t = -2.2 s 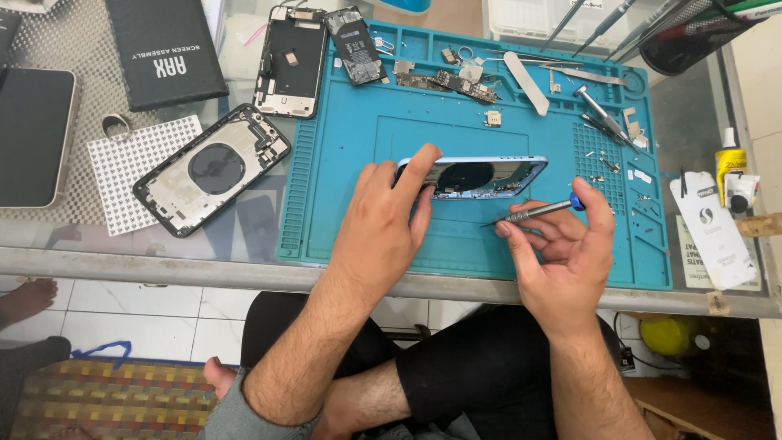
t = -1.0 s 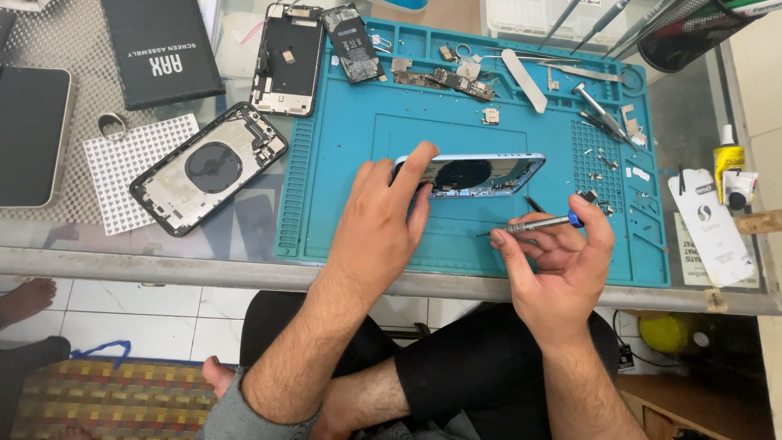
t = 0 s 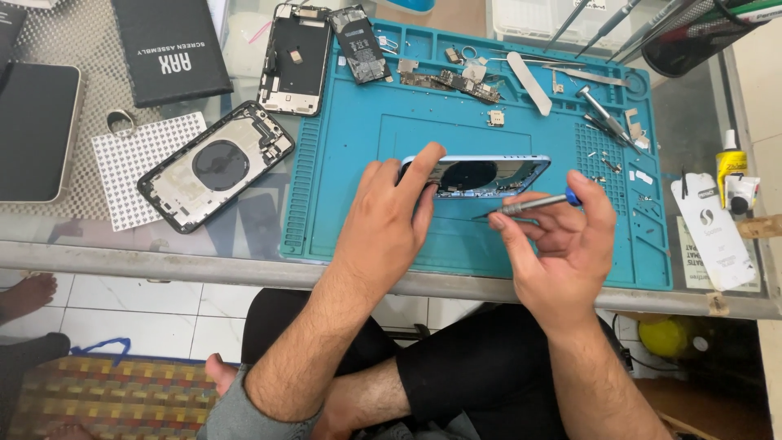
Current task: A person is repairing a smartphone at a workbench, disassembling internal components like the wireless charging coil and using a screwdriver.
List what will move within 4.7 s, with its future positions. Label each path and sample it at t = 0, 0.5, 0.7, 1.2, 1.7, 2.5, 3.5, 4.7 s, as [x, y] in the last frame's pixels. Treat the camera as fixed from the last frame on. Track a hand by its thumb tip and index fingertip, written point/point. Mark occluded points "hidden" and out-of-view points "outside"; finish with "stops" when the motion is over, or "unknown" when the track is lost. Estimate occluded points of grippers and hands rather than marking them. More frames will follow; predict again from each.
screwdriver with blue cap: [532, 204] [476, 179] [475, 179] [475, 178] [470, 178] [463, 177] [464, 173] [459, 169]
right hand: [499, 221]/[569, 178] [454, 195]/[499, 149] [454, 194]/[498, 148] [453, 192]/[495, 147] [452, 192]/[487, 151] [452, 188]/[477, 154] [462, 184]/[476, 147] [464, 162]/[466, 130]

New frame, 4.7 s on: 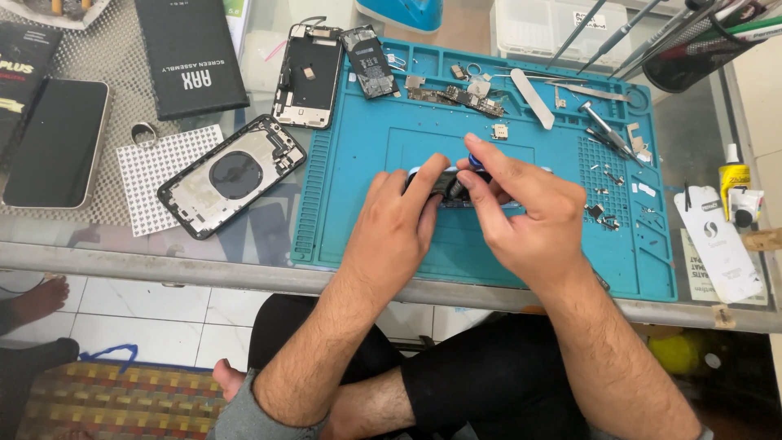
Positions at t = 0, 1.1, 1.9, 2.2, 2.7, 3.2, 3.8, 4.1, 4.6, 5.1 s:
screwdriver with blue cap: [464, 178] [469, 179] [486, 180] [487, 180] [483, 181] [477, 176] [477, 180] [477, 181] [482, 180] [645, 56]
right hand: [469, 171]/[471, 142] [463, 176]/[479, 150] [482, 186]/[500, 162] [482, 184]/[500, 161] [483, 176]/[499, 146] [473, 169]/[490, 141] [487, 172]/[493, 142] [470, 175]/[489, 150] [470, 174]/[494, 150] [659, 38]/outside

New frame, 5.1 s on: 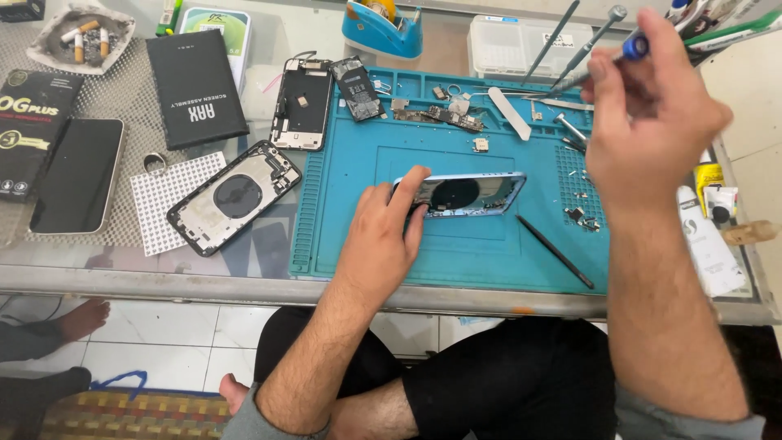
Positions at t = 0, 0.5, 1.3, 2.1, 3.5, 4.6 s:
light blue phone housing: [459, 196] [460, 194] [458, 195] [458, 201] [442, 201] [405, 175]
black phone housing: [235, 198] [235, 198] [235, 198] [235, 198] [235, 198] [256, 194]
screwdriver with blue cap: [591, 71] [569, 59] [563, 53] stops
left hand: [422, 208]/[427, 173] [418, 215]/[426, 170] [410, 227]/[425, 169] [402, 238]/[422, 179] [408, 248]/[398, 167] [258, 239]/[216, 161]
right hand: [601, 55]/[629, 16] [574, 43]/[584, 15] [571, 62]/[616, 9] [498, 234]/[523, 166] [483, 239]/[497, 163] [448, 200]/[453, 146]

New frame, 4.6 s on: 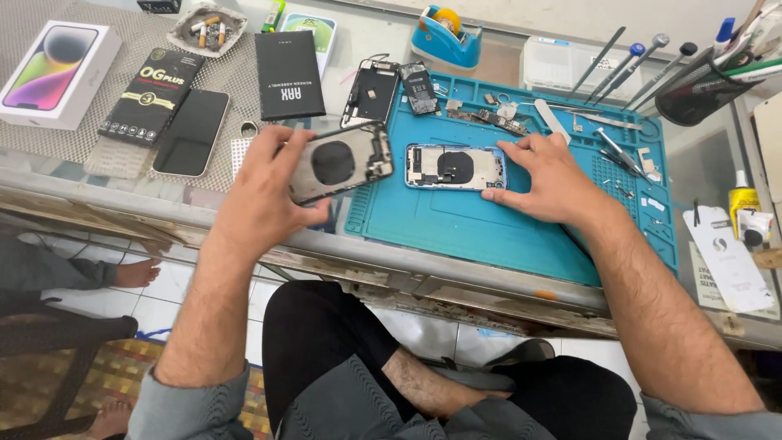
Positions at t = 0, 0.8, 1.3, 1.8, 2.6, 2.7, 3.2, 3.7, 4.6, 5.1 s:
black phone housing: [335, 163] [492, 209] stops
screwdriver with blue cap: [615, 76] [615, 76] [615, 76] [615, 76] [615, 76] [615, 76] [615, 76] [609, 65] [624, 66] [608, 174]
left hand: [330, 201]/[312, 131] [455, 226]/[489, 183] [451, 226]/[476, 187] [456, 220]/[469, 186] [443, 221]/[465, 193] [429, 231]/[466, 195] [442, 226]/[468, 192] [446, 225]/[467, 193] [450, 224]/[467, 191] [454, 225]/[475, 185]
right hand: [491, 191]/[500, 147] [557, 205]/[533, 194] [557, 207]/[536, 194] [568, 240]/[580, 219] [604, 114]/[612, 97] [614, 91]/[624, 71] [615, 79]/[615, 83] [590, 76]/[600, 81] [607, 70]/[615, 74] [577, 218]/[604, 209]

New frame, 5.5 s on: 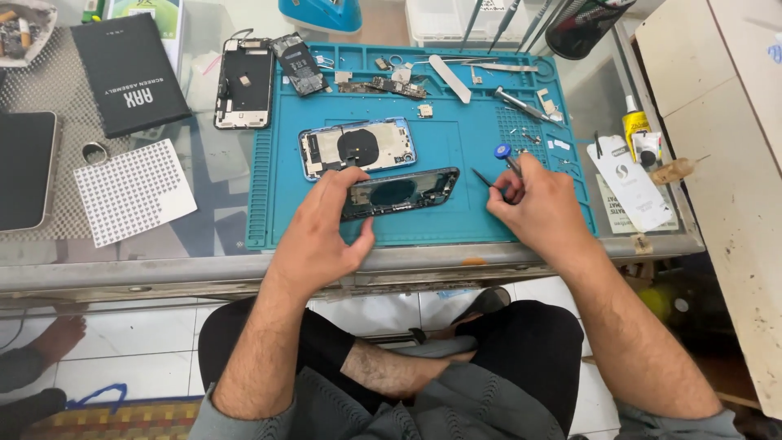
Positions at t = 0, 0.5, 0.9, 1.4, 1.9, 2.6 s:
screwdriver with blue cap: [514, 169] [651, 154] [540, 147] [528, 162] [533, 191] [537, 175]
black spudger stick: [499, 194] [608, 177] [616, 186] stops
right hand: [496, 193]/[516, 194] [614, 168]/[642, 183] [541, 169]/[533, 154] [524, 163]/[540, 145] [520, 161]/[540, 145] [510, 161]/[534, 144]

